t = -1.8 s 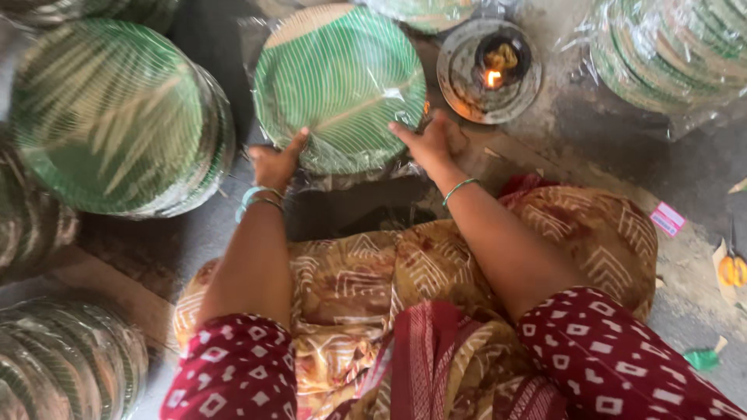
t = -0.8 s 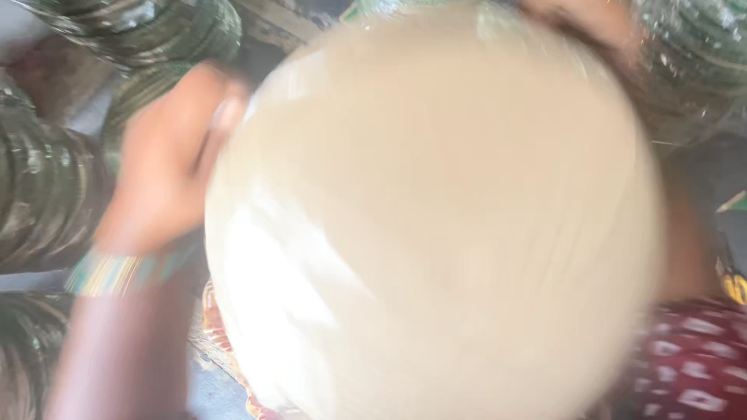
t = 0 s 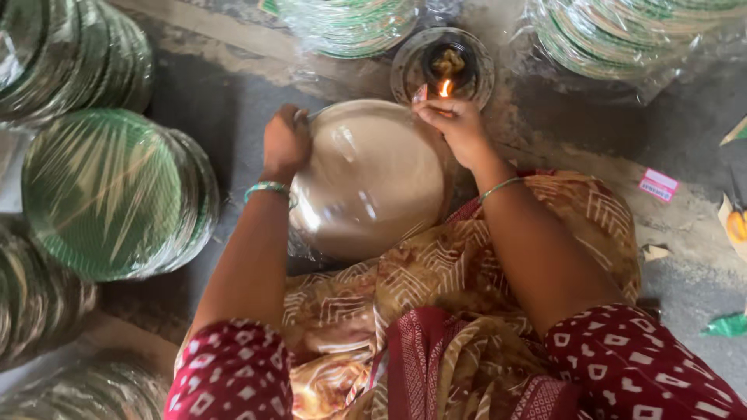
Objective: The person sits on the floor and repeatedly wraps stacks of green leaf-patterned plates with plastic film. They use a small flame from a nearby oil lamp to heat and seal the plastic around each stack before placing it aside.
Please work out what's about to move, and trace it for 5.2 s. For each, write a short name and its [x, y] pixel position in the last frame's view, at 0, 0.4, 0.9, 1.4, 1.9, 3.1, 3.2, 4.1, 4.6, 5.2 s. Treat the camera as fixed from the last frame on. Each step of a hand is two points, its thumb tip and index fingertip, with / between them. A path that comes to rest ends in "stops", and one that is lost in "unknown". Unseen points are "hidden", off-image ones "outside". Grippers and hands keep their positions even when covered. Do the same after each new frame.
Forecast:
plastic-wrapped bundle of green leaf-patterned plates: [369, 178] [385, 165] [366, 186] [374, 205] [399, 167] [326, 147] [326, 149] [360, 236] [333, 185] [383, 140]
left hand: [302, 113]/[300, 114] [336, 86]/[328, 93] [305, 109]/[307, 112] [290, 134]/[297, 140] [336, 187]/[323, 195] [329, 216]/[297, 174] [316, 213]/[283, 168] [141, 202]/[128, 210] [223, 143]/[225, 136] [310, 85]/[308, 91]
right hand: [422, 114]/[420, 111] [446, 99]/[462, 95] [411, 158]/[398, 136] [311, 154]/[311, 148] [461, 92]/[456, 97] [402, 139]/[412, 113] [398, 157]/[415, 127] [480, 75]/[482, 71] [410, 106]/[408, 105] [452, 79]/[464, 76]

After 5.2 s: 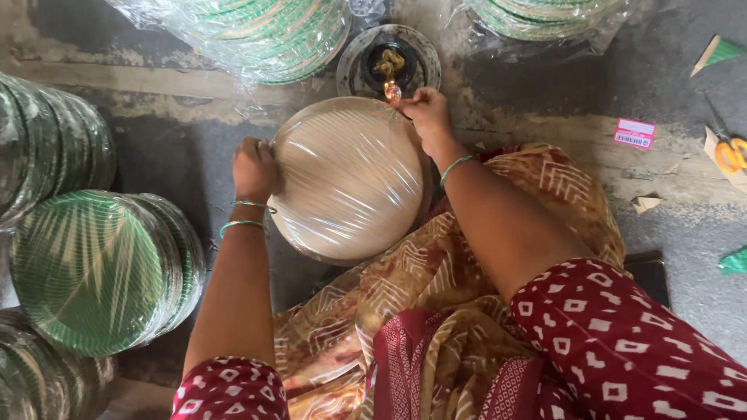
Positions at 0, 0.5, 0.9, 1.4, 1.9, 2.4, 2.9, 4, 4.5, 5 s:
plastic-wrapped bundle of green leaf-patterned plates: [348, 178] [322, 208] [332, 234] [351, 191] [314, 193] [167, 243] [22, 311] hidden hidden [68, 265]
plastic-wrapped bundle of green leaf-patterned plates: hidden hidden hidden hidden hidden hidden hidden hidden [273, 196] [257, 154]
left hand: [263, 143]/[263, 148] [227, 163]/[231, 164] [290, 163]/[295, 163] [299, 217]/[294, 221] [257, 199]/[240, 194] [203, 315]/[192, 311] [111, 386]/[33, 387] unknown
right hand: [403, 104]/[413, 99] [365, 164]/[356, 139] [320, 185]/[316, 175] [397, 115]/[395, 118] [376, 128]/[373, 117] [260, 210]/[256, 163] [165, 288]/[133, 264] [378, 107]/[370, 102] [413, 67]/[385, 50] [367, 159]/[369, 156]

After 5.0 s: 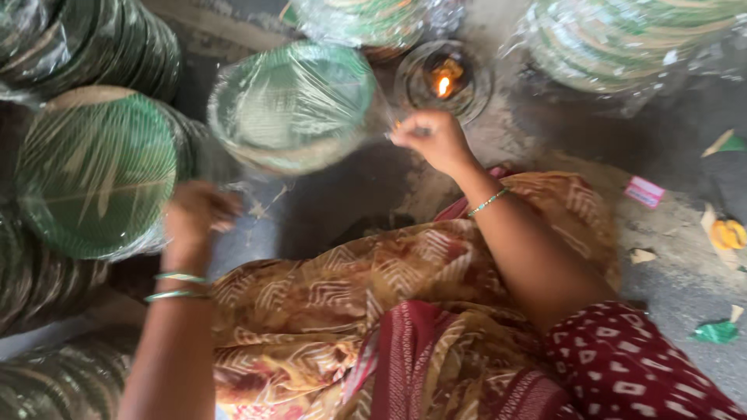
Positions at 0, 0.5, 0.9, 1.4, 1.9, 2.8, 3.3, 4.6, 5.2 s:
plastic-wrapped bundle of green leaf-patterned plates: [294, 108] [300, 130] [313, 127] [317, 143] [210, 23] [376, 144] [360, 144] [378, 157] [355, 143]
left hand: [208, 192]/[218, 193] [270, 171]/[225, 194] [270, 189]/[282, 195] [273, 201]/[269, 200] [193, 127]/[178, 103] [321, 68]/[318, 71] [298, 72]/[302, 67] [335, 160]/[307, 159] [307, 138]/[285, 141]
right hand: [398, 138]/[400, 136] [359, 146]/[399, 113] [380, 151]/[386, 166] [394, 150]/[397, 141] [369, 79]/[372, 96] [442, 84]/[452, 79] [423, 106]/[430, 82] [443, 92]/[439, 94] [429, 94]/[431, 91]

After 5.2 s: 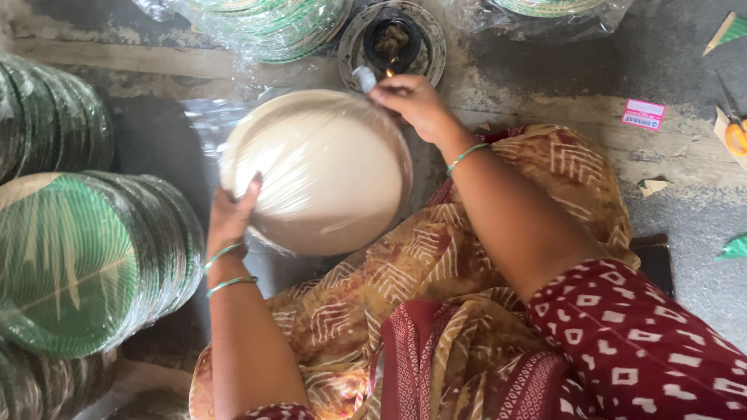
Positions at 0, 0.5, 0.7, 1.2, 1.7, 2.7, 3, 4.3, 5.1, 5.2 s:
plastic-wrapped bundle of green leaf-patterned plates: [316, 171] [276, 164] [293, 157] [300, 157] [300, 240] [350, 160] [345, 163] [351, 170] [277, 192] [273, 213]
left hand: [263, 183]/[244, 188] [289, 234]/[236, 208] [290, 244]/[239, 204] [298, 250]/[301, 255] [88, 226]/[78, 213] [255, 128]/[253, 134] [249, 130]/[248, 136] [298, 198]/[289, 203] [241, 245]/[167, 204] [248, 272]/[170, 247]
right hand: [379, 99]/[380, 96] [357, 126]/[351, 96] [361, 161]/[362, 127] [388, 164]/[396, 166] unknown

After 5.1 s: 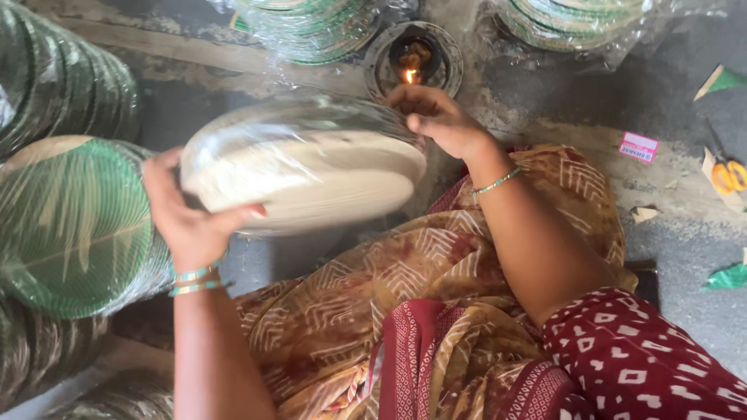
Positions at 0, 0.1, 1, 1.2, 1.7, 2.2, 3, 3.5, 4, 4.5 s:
plastic-wrapped bundle of green leaf-patterned plates: [303, 166] [297, 186] outside [16, 206] stops
plastic-wrapped bundle of green leaf-patterned plates: hidden hidden hidden hidden outside outside [290, 111] [296, 134] [308, 117] [318, 133]
left hand: [272, 207]/[202, 159] [273, 236]/[204, 199] [53, 285]/outside [151, 131]/[39, 73] outside unknown
right hand: [408, 121]/[387, 106] [394, 114]/[370, 100] [203, 190]/[185, 167] [309, 137]/[300, 128] [389, 86]/[381, 81] [420, 35]/outside [384, 149]/[389, 143] [350, 152]/[381, 122] [381, 127]/[382, 145] [412, 125]/[399, 109]

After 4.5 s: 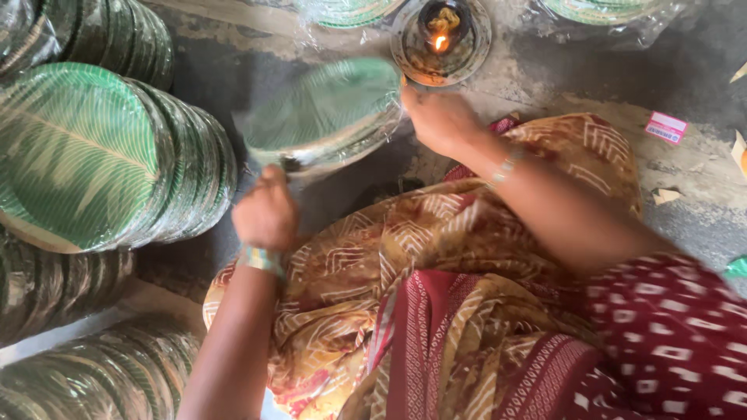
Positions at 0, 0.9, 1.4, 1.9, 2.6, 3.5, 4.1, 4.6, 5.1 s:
plastic-wrapped bundle of green leaf-patterned plates: [323, 117] [349, 154] [392, 116] [361, 131] [348, 154] [372, 117] [329, 111] [319, 123] [302, 115]
left hand: [277, 181]/[271, 179] [258, 99]/[257, 98] [327, 37]/[324, 42] [294, 49]/[296, 53] [274, 68]/[287, 76] [319, 124]/[297, 129] [313, 156]/[248, 114] [293, 203]/[253, 162] [283, 203]/[290, 206]
right hand: [422, 111]/[409, 95] [389, 67]/[394, 66] [455, 40]/[467, 35] [427, 68]/[433, 47] [305, 97]/[307, 85] [438, 41]/[437, 44] [413, 75]/[395, 41] [390, 148]/[403, 141] [392, 135]/[397, 143]

